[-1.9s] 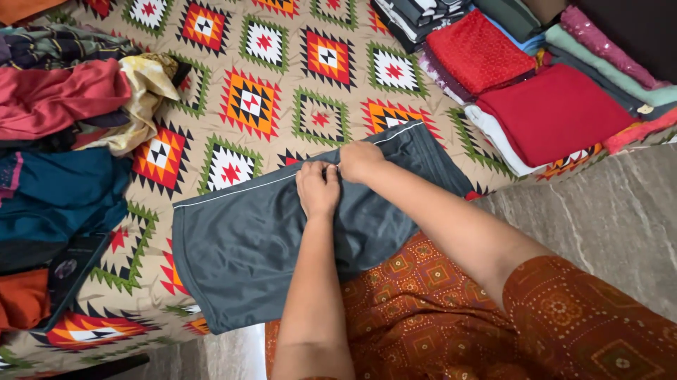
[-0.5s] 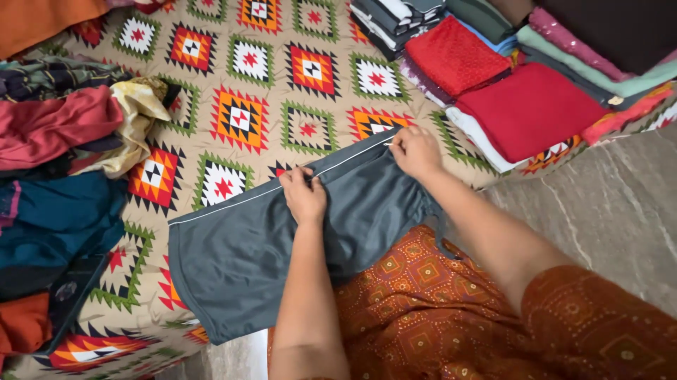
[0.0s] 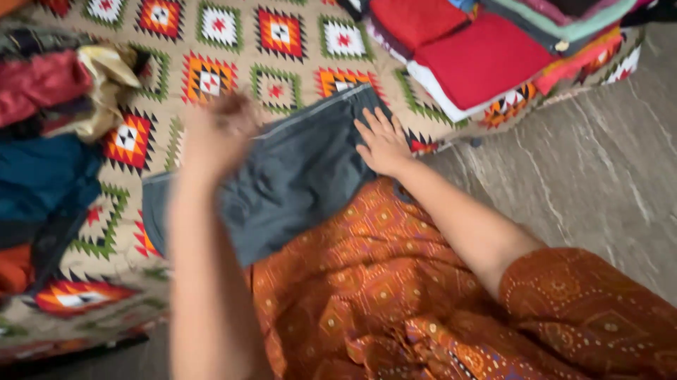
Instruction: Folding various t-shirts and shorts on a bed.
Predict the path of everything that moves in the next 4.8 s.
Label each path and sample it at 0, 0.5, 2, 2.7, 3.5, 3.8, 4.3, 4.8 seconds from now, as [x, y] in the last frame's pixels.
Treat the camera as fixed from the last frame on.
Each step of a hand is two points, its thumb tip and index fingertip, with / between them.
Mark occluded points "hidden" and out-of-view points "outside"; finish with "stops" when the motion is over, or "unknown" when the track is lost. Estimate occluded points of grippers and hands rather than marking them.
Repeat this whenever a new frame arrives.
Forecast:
dark grey shorts with white piping: [280, 179] [267, 179] [293, 178] [295, 179] [261, 81] [300, 176] [302, 178] [307, 158]
left hand: [251, 112]/[247, 104] [225, 129]/[213, 115] [284, 183]/[260, 167] [204, 243]/[197, 250] [6, 113]/[26, 119] [178, 242]/[176, 247] [195, 277]/[191, 252] [186, 213]/[183, 222]
right hand: [359, 151]/[358, 122] [354, 152]/[347, 124] [392, 125]/[399, 102] [401, 135]/[413, 122] [420, 4]/[429, 20] [417, 139]/[423, 141] [420, 145]/[439, 130] [420, 141]/[421, 136]

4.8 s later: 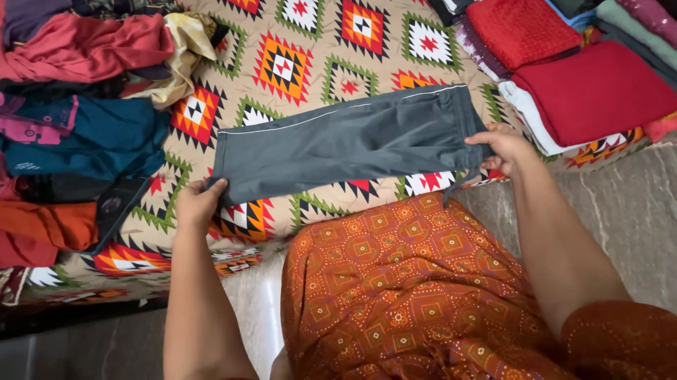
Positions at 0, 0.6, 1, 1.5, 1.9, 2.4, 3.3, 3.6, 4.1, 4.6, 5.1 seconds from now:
dark grey shorts with white piping: [349, 142] [366, 139] [372, 147] [330, 146] [369, 129] [358, 144] [329, 158] [330, 160] [330, 164] [322, 162] [325, 158]
left hand: [223, 181]/[219, 189] [251, 190]/[244, 190] [285, 188]/[272, 171] [275, 189]/[273, 181] [276, 192]/[273, 181] [245, 188]/[241, 175] [440, 158]/[423, 145] [430, 158]/[432, 125] [421, 136]/[419, 124] [355, 137]/[339, 139] [347, 172]/[324, 115]
right hand: [468, 141]/[470, 136] [489, 112]/[486, 90] [425, 74]/[432, 43] [280, 183]/[285, 162] [435, 60]/[432, 45] [484, 118]/[487, 94] [443, 136]/[468, 107] [445, 131]/[461, 121] [425, 128]/[432, 114] [363, 184]/[355, 137] [397, 142]/[400, 141]

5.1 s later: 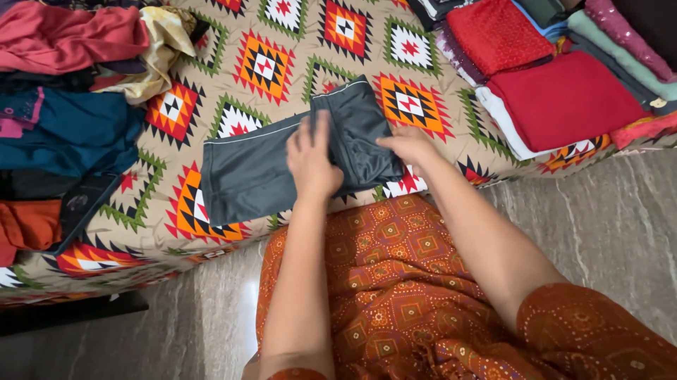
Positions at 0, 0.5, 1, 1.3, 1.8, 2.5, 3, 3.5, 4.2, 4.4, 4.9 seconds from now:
dark grey shorts with white piping: [307, 158] [313, 153] [326, 151] [325, 153] [324, 152] [317, 152] [310, 148] [293, 149] [283, 163] [284, 159] [276, 158]
left hand: [329, 172]/[305, 114] [359, 155]/[343, 141] [380, 143]/[338, 131] [379, 148]/[344, 115] [345, 165]/[313, 138] [264, 193]/[269, 186] [322, 168]/[313, 147] [258, 155]/[267, 151] [265, 154]/[256, 163] [248, 126]/[245, 145] [243, 148]/[222, 156]
right hand: [378, 143]/[381, 142] [380, 130]/[369, 131] [406, 123]/[413, 128] [408, 119]/[408, 130] [402, 122]/[407, 135] [380, 145]/[378, 133] [378, 140]/[372, 125] [283, 145]/[290, 113] [272, 185]/[277, 149] [269, 191]/[271, 151] [262, 191]/[260, 155]

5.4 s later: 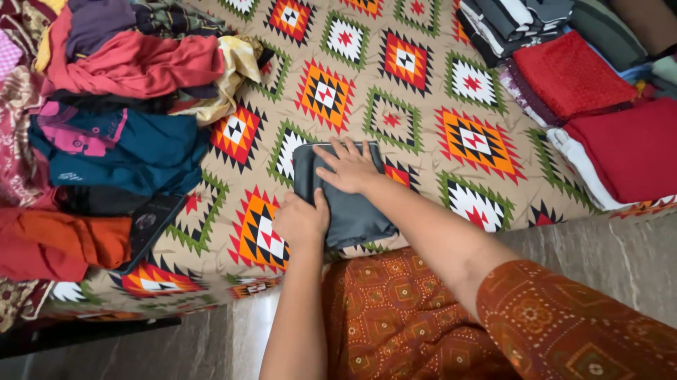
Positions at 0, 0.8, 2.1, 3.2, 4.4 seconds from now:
dark grey shorts with white piping: [344, 196] [356, 199] [487, 193] outside outside
left hand: [319, 190]/[294, 203] [330, 188]/[336, 195] [429, 159]/[444, 163] outside outside
right hand: [317, 173]/[316, 147] [386, 198]/[386, 180] [519, 221]/[528, 204] outside outside

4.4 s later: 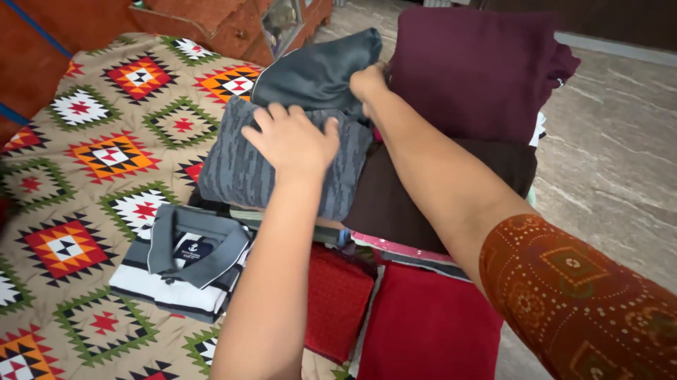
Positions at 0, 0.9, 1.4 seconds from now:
left hand: [330, 123]/[290, 108] [328, 183]/[285, 155] outside
right hand: [348, 82]/[352, 69] [385, 85]/[407, 45] [195, 369]/[173, 338]

